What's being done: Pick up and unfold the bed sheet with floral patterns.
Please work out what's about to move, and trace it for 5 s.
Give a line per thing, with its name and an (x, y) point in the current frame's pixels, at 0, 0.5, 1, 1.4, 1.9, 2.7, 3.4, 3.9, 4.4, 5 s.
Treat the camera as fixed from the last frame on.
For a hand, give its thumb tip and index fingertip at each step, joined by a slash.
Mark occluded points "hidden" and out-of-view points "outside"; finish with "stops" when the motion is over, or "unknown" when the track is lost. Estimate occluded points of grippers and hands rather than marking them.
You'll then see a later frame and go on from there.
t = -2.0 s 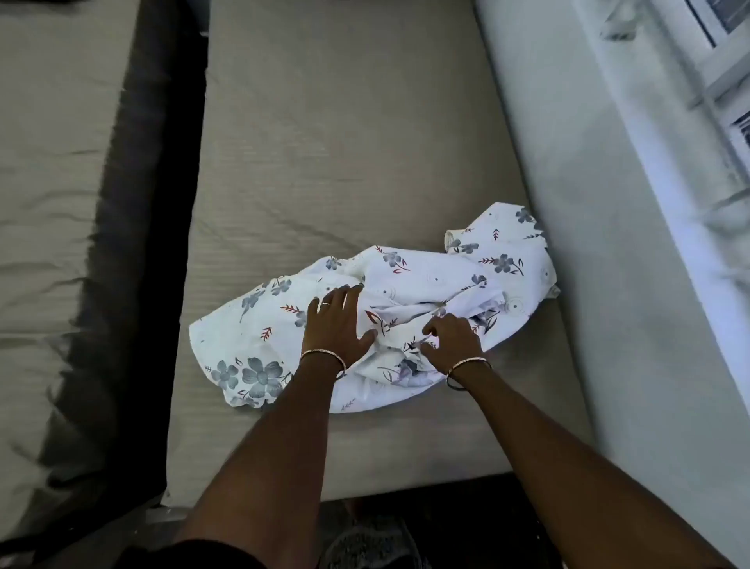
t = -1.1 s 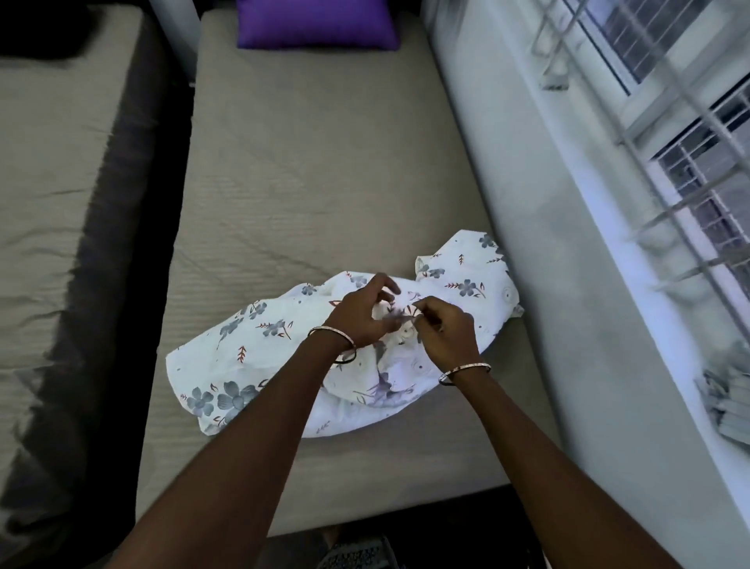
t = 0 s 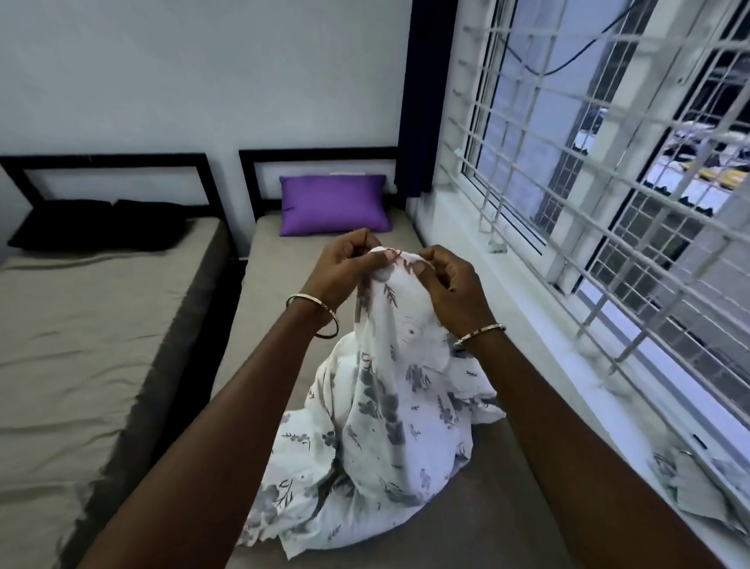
white floral bed sheet: (387, 411) (385, 398) (380, 361) (373, 347) (386, 338) (396, 342) (372, 372) (386, 367) (377, 348) (378, 364)
left hand: (392, 255)/(379, 263) (387, 252)/(375, 254) (330, 256)/(315, 266) (300, 230)/(294, 234) (283, 190)/(275, 189) (291, 234)/(274, 246) (388, 195)/(384, 213) (356, 243)/(349, 257) (260, 233)/(268, 226) (316, 205)/(291, 244)
right hand: (412, 261)/(411, 268) (437, 214)/(443, 222) (516, 158)/(525, 167) (540, 154)/(548, 168) (536, 155)/(543, 169) (584, 152)/(586, 169) (365, 212)/(377, 231) (434, 177)/(436, 199) (468, 158)/(469, 191) (507, 170)/(498, 196)

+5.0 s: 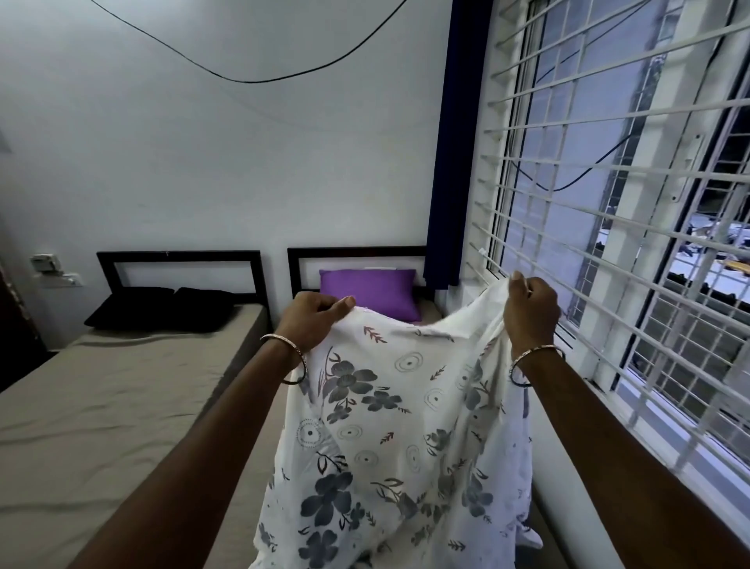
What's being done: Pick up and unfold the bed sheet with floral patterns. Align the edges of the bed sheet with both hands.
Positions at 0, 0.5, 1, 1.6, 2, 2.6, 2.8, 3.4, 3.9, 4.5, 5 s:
white floral bed sheet: (404, 446) (406, 455) (418, 450) (412, 446) (411, 431) (411, 427) (415, 439) (379, 463) (391, 463) (390, 430) (389, 408)
left hand: (355, 298)/(332, 329) (406, 322)/(409, 315) (357, 323)/(364, 321) (374, 327)/(367, 332) (314, 323)/(317, 316) (295, 333)/(290, 342) (296, 327)/(300, 324) (357, 293)/(355, 294) (411, 312)/(409, 322) (355, 265)/(352, 274) (329, 243)/(326, 256)
right hand: (516, 272)/(510, 293) (404, 309)/(432, 329) (439, 286)/(468, 316) (464, 282)/(493, 314) (495, 267)/(512, 302) (543, 264)/(546, 292) (543, 271)/(545, 299) (448, 325)/(439, 309) (415, 319)/(413, 299) (476, 313)/(485, 310) (532, 292)/(534, 287)

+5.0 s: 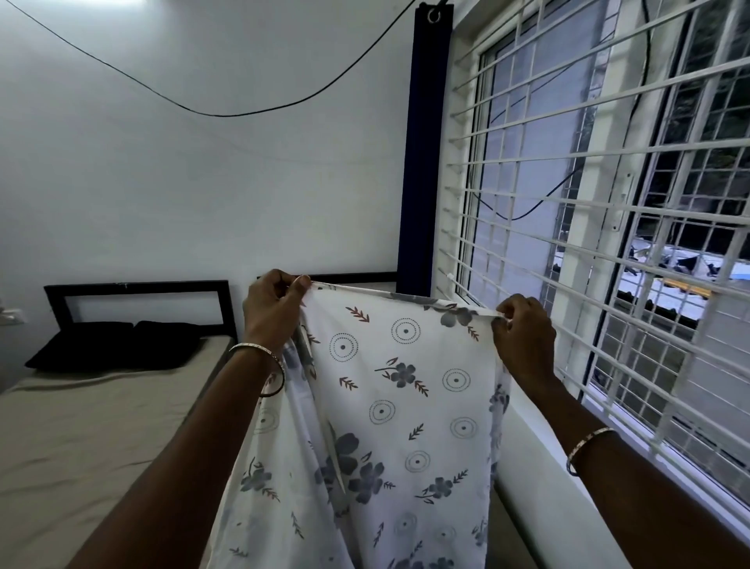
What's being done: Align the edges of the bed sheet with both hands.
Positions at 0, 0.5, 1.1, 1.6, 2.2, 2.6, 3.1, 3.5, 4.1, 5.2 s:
white floral bed sheet: (369, 440) (385, 458) (386, 462) (380, 452) (368, 467) (361, 466) (371, 434) (378, 441) (382, 460) (391, 448)
left hand: (305, 276)/(302, 289) (386, 316)/(381, 303) (374, 311)/(376, 317) (340, 297)/(345, 301) (381, 304)/(381, 309) (385, 306)/(385, 310) (322, 277)/(321, 286) (329, 298)/(323, 301) (407, 321)/(398, 330) (366, 283)/(364, 290)
right hand: (499, 318)/(501, 313) (420, 313)/(420, 313) (427, 341)/(429, 336) (473, 337)/(470, 335) (393, 335)/(397, 323) (398, 331)/(405, 330) (483, 344)/(479, 334) (453, 314)/(450, 319) (406, 325)/(407, 328) (436, 325)/(439, 319)

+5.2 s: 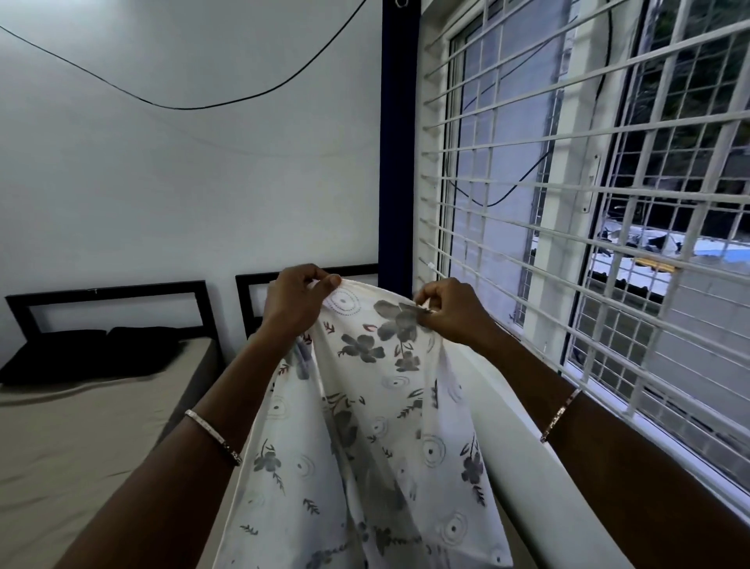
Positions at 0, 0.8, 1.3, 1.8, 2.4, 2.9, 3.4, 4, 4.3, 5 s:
white floral bed sheet: (369, 440) (367, 424) (363, 412) (365, 408) (358, 422) (367, 440) (338, 462) (320, 506) (312, 519) (319, 543)
left hand: (337, 275)/(335, 282) (298, 268)/(298, 276) (291, 267)/(290, 276) (297, 268)/(297, 279) (289, 286)/(285, 294) (393, 323)/(399, 319) (351, 315)/(354, 335) (308, 349)/(306, 346) (285, 356)/(276, 345) (313, 390)/(318, 372)
right hand: (410, 314)/(413, 307) (422, 301)/(441, 296) (450, 301)/(444, 305) (448, 279)/(453, 278) (477, 309)/(465, 306) (398, 301)/(391, 304) (403, 353)/(399, 345) (389, 348)/(383, 358) (381, 342)/(370, 350) (321, 369)/(310, 363)

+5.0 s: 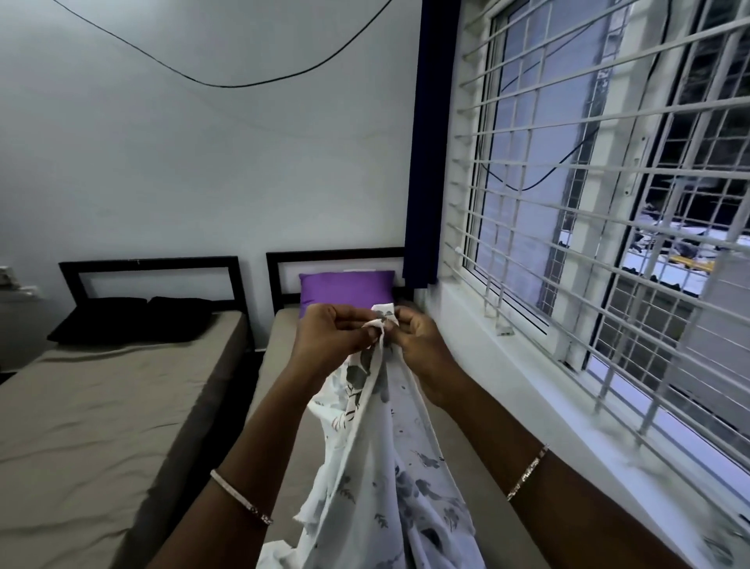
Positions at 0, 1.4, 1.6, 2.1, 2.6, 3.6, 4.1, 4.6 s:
white floral bed sheet: (381, 463) (389, 448) (413, 429) (441, 405) (439, 399) (423, 379) (421, 368) (420, 374)
left hand: (375, 335)/(379, 321) (401, 300)/(391, 285) (417, 324)/(402, 306) (440, 319)/(433, 313) (417, 330)/(391, 337) (354, 305)/(350, 310) (370, 295)/(357, 315) (361, 309)/(358, 326)
right hand: (380, 320)/(370, 314) (394, 298)/(382, 310) (421, 273)/(413, 292) (448, 247)/(438, 261) (470, 229)/(462, 242) (483, 195)/(472, 204) (498, 181)/(485, 191) (512, 188)/(500, 199)

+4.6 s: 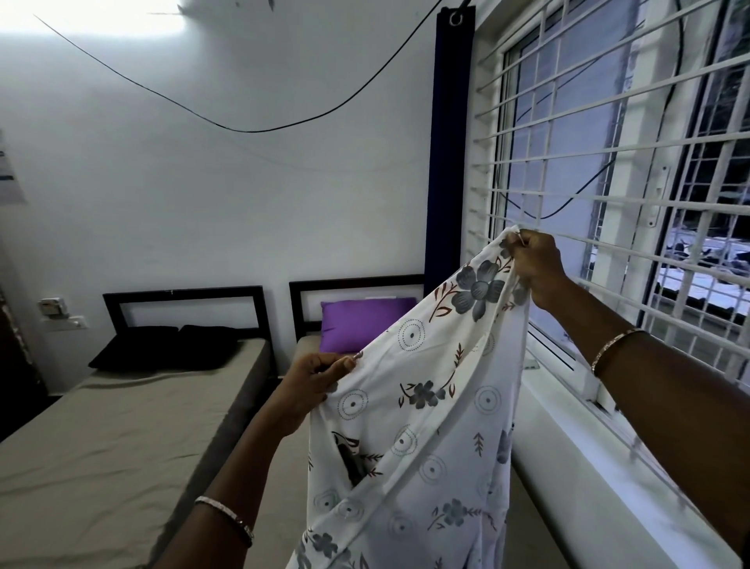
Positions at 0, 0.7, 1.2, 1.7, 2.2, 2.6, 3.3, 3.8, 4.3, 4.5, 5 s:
white floral bed sheet: (416, 428) (423, 443) (409, 468) (416, 468) (433, 449) (437, 446) (445, 449) (444, 444) (436, 449) (437, 451) (451, 444)
left hand: (356, 361)/(351, 379) (349, 376)/(348, 391) (380, 329)/(379, 346) (402, 339)/(401, 350) (403, 336)/(399, 351) (384, 331)/(380, 339) (387, 365)/(393, 368) (395, 370)/(395, 371) (385, 335)/(390, 345) (413, 320)/(417, 326) (408, 334)/(405, 342)
right hand: (512, 232)/(501, 243) (535, 250)/(526, 261) (440, 276)/(449, 289) (416, 328)/(434, 332) (476, 293)/(480, 295) (486, 286)/(489, 287) (491, 285)/(496, 287) (495, 283)/(497, 283) (500, 293)/(506, 283) (429, 321)/(432, 298) (462, 306)/(476, 313)

